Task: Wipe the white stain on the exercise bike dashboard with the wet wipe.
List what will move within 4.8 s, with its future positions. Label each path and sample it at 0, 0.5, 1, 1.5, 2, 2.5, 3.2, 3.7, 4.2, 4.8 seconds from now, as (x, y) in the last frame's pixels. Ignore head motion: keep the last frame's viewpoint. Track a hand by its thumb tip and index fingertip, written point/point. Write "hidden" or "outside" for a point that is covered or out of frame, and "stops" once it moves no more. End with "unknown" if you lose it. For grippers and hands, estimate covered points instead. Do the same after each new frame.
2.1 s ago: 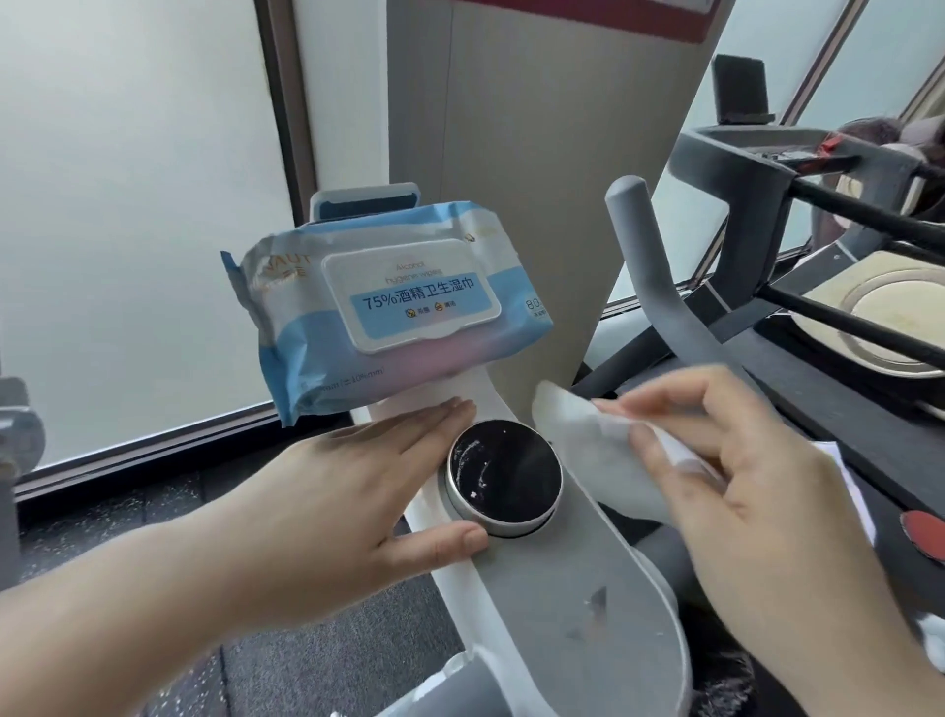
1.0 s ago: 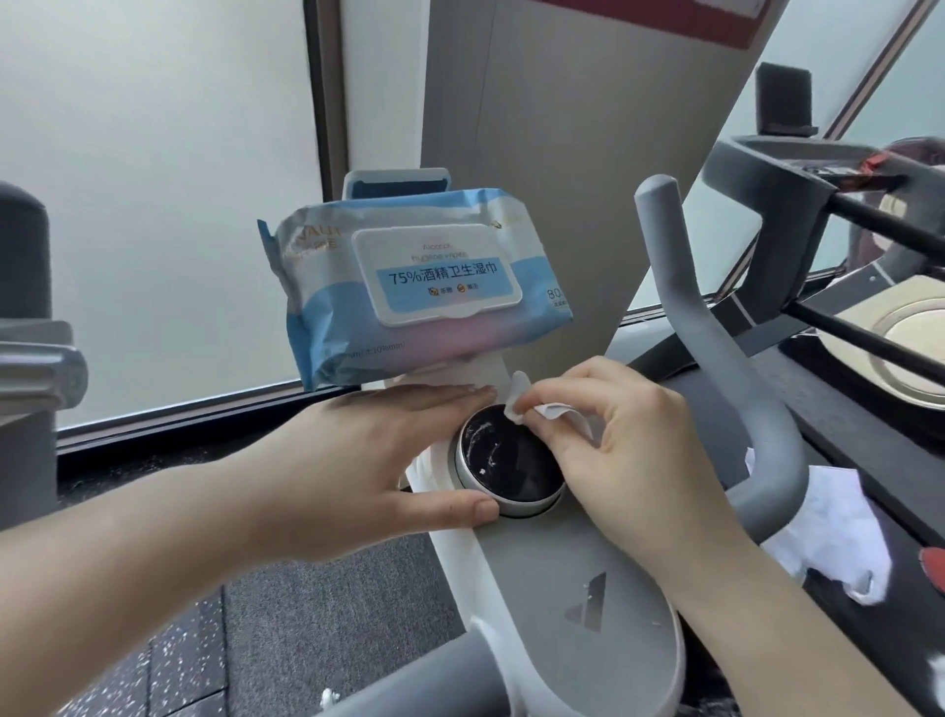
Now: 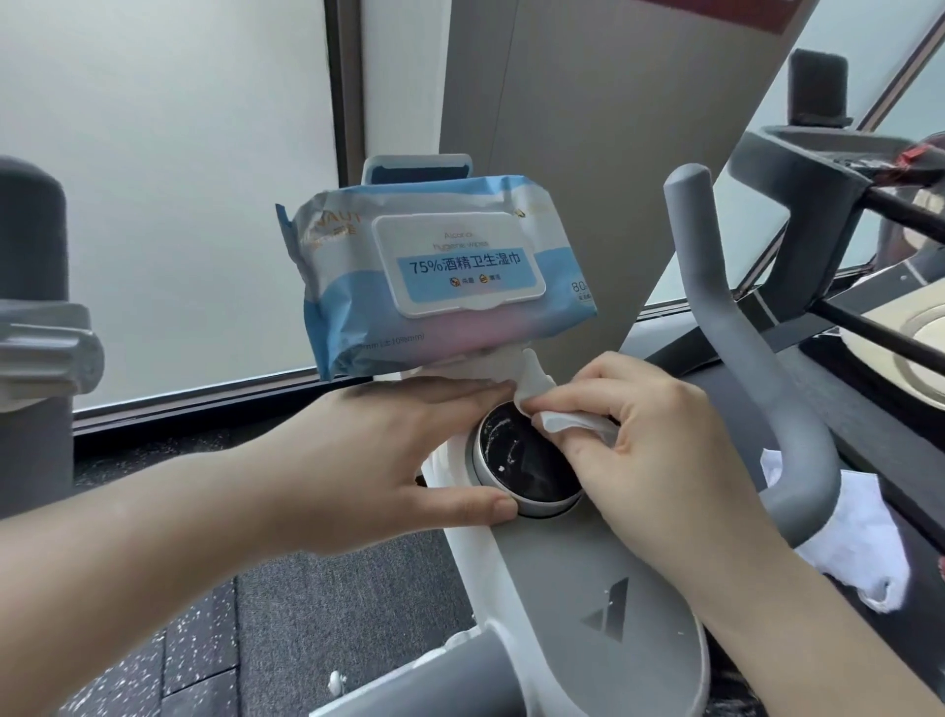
white wet wipe: (552, 408) (584, 437) (557, 403) (556, 411) (586, 442) (568, 400) (579, 436) (657, 438) (859, 482) (591, 634)
left hand: (525, 509)/(535, 361) (524, 514)/(535, 362) (531, 514)/(553, 363) (521, 509)/(535, 362) (527, 511)/(541, 363) (529, 512)/(538, 362) (522, 505)/(544, 364) (523, 509)/(538, 375) (522, 518)/(533, 375) (518, 527)/(526, 378)
right hand: (552, 416)/(516, 404) (598, 450)/(577, 459) (553, 399)/(520, 390) (573, 428)/(542, 422) (583, 454)/(565, 464) (551, 404)/(532, 402) (603, 460)/(570, 439) (656, 377)/(622, 380) (895, 305)/(824, 239) (543, 671)/(537, 587)

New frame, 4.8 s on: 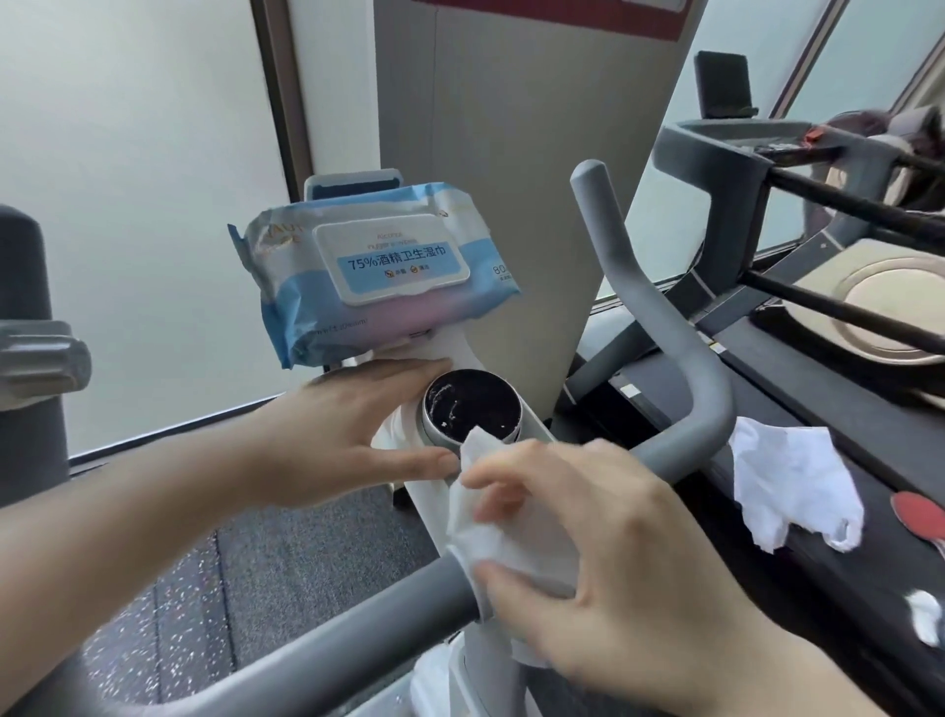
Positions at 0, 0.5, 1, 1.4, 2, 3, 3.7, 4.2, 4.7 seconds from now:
white wet wipe: (514, 525) (585, 427) (516, 410) (511, 411) (527, 336) (517, 412) (522, 412) (498, 376) (545, 361)
left hand: (457, 462)/(462, 350) (462, 462)/(467, 354) (458, 459)/(465, 342) (467, 459)/(469, 341) (464, 453)/(470, 337) (464, 453)/(471, 341) (462, 453)/(471, 339) (472, 455)/(487, 348) (460, 454)/(470, 338)
right hand: (480, 559)/(470, 497) (564, 416)/(612, 419) (514, 375)/(508, 428) (484, 424)/(492, 413) (503, 322)/(511, 322) (515, 415)/(517, 414) (490, 420)/(501, 402) (476, 376)/(486, 369) (532, 354)/(521, 338)

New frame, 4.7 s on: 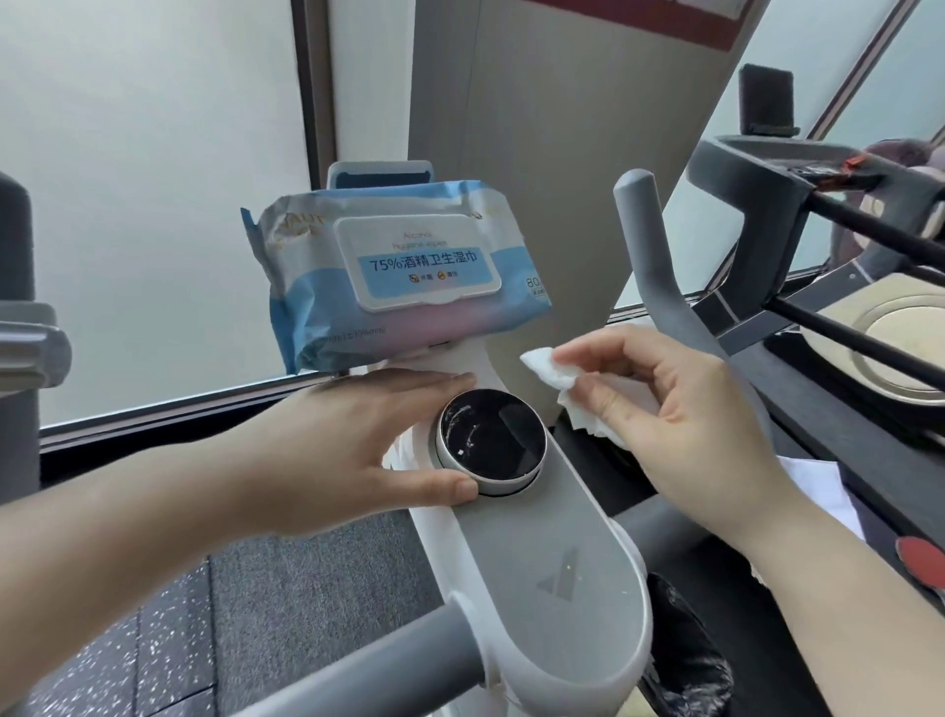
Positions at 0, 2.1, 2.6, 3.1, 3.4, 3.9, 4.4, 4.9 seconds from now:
white wet wipe: (579, 392) (553, 399) (571, 433) (586, 464) (599, 423) (576, 454) (602, 448) (522, 416)
right hand: (565, 382)/(554, 364) (566, 389)/(541, 399) (549, 434)/(542, 442) (547, 439)/(559, 445) (560, 402)/(550, 400) (548, 450)/(540, 453) (561, 390)/(561, 409) (508, 419)/(499, 413)

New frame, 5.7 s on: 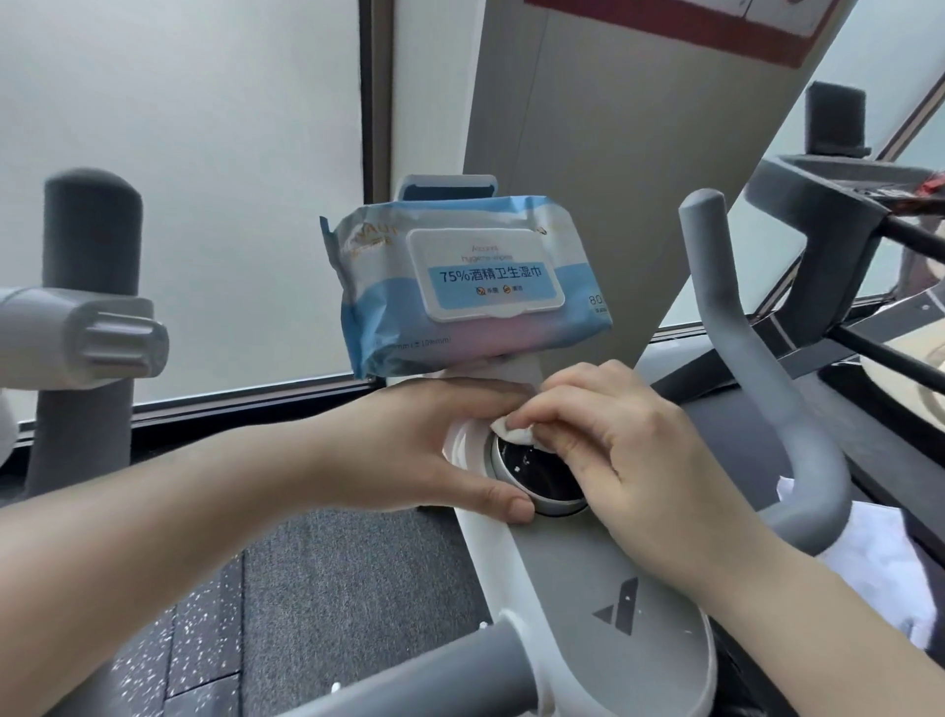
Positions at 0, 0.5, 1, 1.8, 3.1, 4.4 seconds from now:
white wet wipe: (520, 433) (523, 462) (573, 409) (537, 434) (636, 472) (614, 406)
left hand: (544, 509)/(572, 419) (544, 508)/(574, 420) (538, 505)/(574, 393) (538, 502)/(574, 416) (534, 514)/(556, 393) (562, 521)/(550, 406)
right hand: (537, 423)/(512, 428) (549, 438)/(516, 445) (548, 388)/(542, 395) (500, 447)/(494, 428) (588, 463)/(584, 465) (590, 396)/(579, 390)

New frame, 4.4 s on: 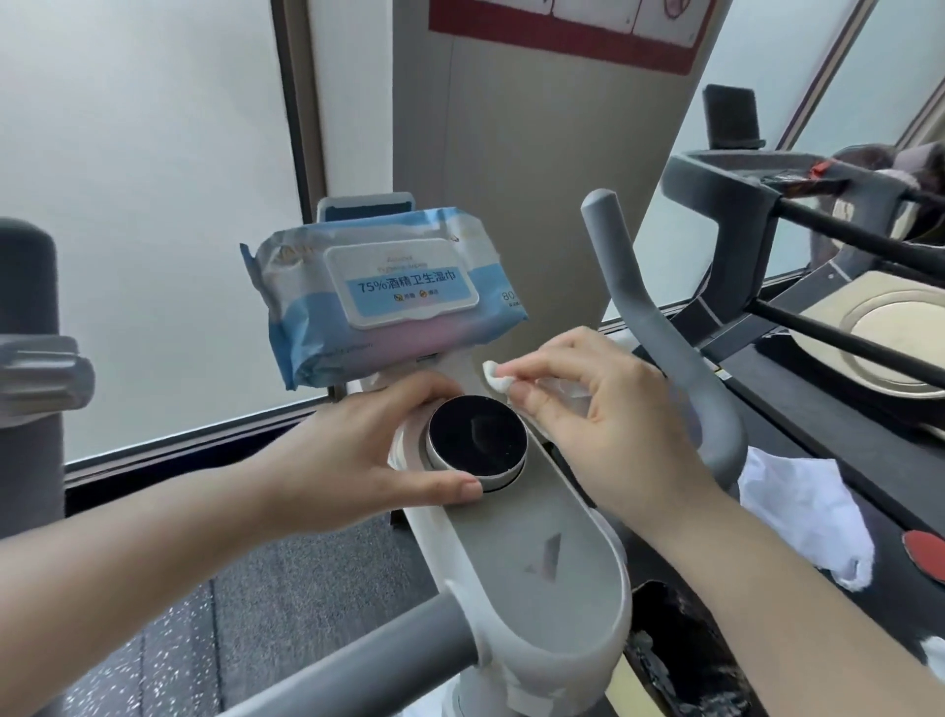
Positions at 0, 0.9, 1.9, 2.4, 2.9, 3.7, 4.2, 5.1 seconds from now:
white wet wipe: (526, 386) (510, 461) (473, 409) (494, 404) (596, 461) (510, 414) (487, 415) (586, 381)
left hand: (485, 490)/(476, 394) (481, 495)/(491, 386) (483, 488)/(500, 388) (483, 491)/(498, 373) (477, 495)/(485, 379) (464, 399)/(436, 398) (456, 376)/(458, 374) (483, 501)/(492, 353)
right hand: (504, 379)/(495, 376) (511, 451)/(489, 465) (458, 401)/(449, 411) (475, 402)/(468, 398) (563, 437)/(567, 440) (509, 384)/(504, 363) (496, 360)/(494, 378) (567, 384)/(563, 371)

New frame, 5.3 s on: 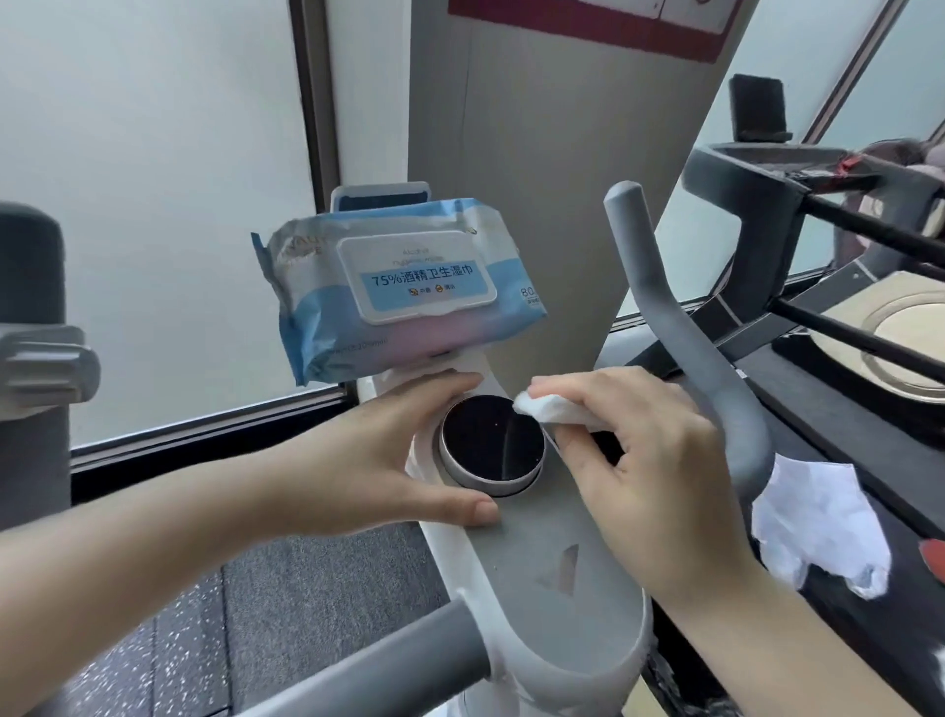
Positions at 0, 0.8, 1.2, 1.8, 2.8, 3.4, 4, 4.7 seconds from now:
white wet wipe: (561, 409) (582, 428) (482, 534) (549, 524) (486, 486) (505, 466) (506, 463) (490, 427)
left hand: (500, 520)/(492, 368) (484, 523)/(511, 380) (456, 559)/(477, 373) (443, 540)/(486, 385) (480, 503)/(507, 405) (491, 492)/(507, 388) (491, 490)/(506, 383) (492, 494)/(509, 397)
right hand: (554, 410)/(536, 395) (605, 446)/(551, 436) (491, 569)/(448, 520) (570, 549)/(520, 525) (462, 473)/(475, 473) (476, 455)/(481, 450) (478, 478)/(475, 472) (476, 392)/(493, 397)

